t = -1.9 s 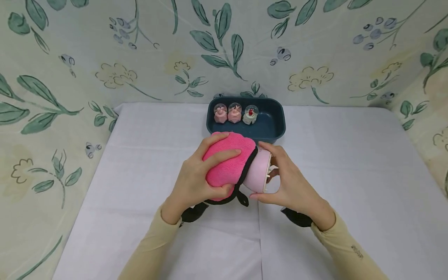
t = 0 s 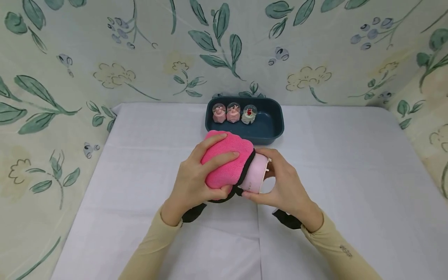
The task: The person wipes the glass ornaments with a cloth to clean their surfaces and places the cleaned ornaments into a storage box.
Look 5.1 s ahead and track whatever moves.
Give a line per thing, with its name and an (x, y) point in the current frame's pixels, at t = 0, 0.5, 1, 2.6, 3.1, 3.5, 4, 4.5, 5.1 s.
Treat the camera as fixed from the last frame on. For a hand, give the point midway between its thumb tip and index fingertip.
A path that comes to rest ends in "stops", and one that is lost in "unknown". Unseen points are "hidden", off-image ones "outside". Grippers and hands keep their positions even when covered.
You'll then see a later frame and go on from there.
pink cloth with black trim: (227, 162) (228, 161) (231, 161) (216, 158) (230, 170) (225, 169) (233, 165) (233, 158) (235, 161)
large glass snow globe with pink base: (251, 171) (254, 171) (259, 167) (267, 156) (260, 163) (252, 168) (259, 166) (260, 162) (265, 162)
left hand: (237, 170) (239, 170) (241, 172) (225, 152) (238, 158) (237, 163) (246, 172) (242, 161) (243, 168)
right hand: (253, 171) (255, 170) (259, 166) (261, 162) (269, 160) (263, 171) (265, 167) (267, 161) (266, 158)

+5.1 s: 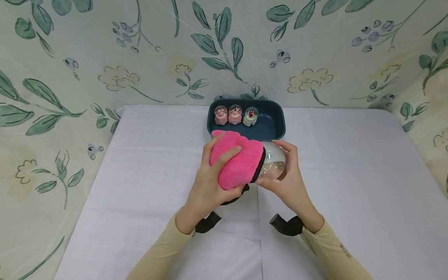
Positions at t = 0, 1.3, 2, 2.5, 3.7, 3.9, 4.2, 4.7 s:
pink cloth with black trim: (237, 162) (233, 158) (230, 158) (234, 160) (230, 160) (225, 163) stops
large glass snow globe with pink base: (266, 163) (261, 167) (258, 167) (265, 168) (260, 166) (250, 167) stops
left hand: (245, 168) (241, 167) (237, 167) (244, 172) (238, 168) (233, 164) stops
right hand: (268, 159) (259, 166) (259, 167) (262, 164) (258, 164) stops

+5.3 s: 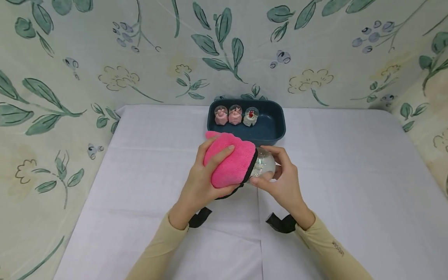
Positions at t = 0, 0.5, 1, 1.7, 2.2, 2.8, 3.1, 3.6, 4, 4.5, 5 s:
pink cloth with black trim: (230, 161) (223, 162) (231, 159) (229, 159) (225, 162) (231, 159) (229, 161) (206, 162) (185, 167) (196, 183) (201, 198)
large glass snow globe with pink base: (258, 164) (249, 167) (257, 168) (256, 165) (250, 170) (258, 161) (260, 156) (266, 153) (270, 149) (272, 139) (275, 122)
left hand: (238, 168) (232, 165) (239, 169) (237, 167) (234, 163) (242, 165) (237, 165) (214, 164) (192, 169) (202, 186) (221, 198)
right hand: (259, 162) (254, 169) (259, 166) (255, 163) (255, 169) (265, 155) (269, 150) (279, 149) (281, 145) (282, 132) (285, 113)

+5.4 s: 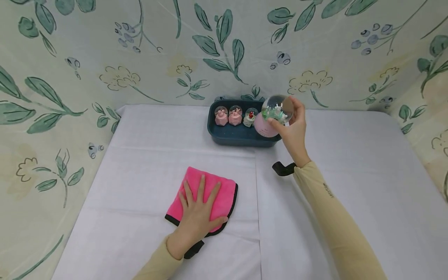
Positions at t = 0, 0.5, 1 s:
right hand: (283, 108) (277, 115) unknown

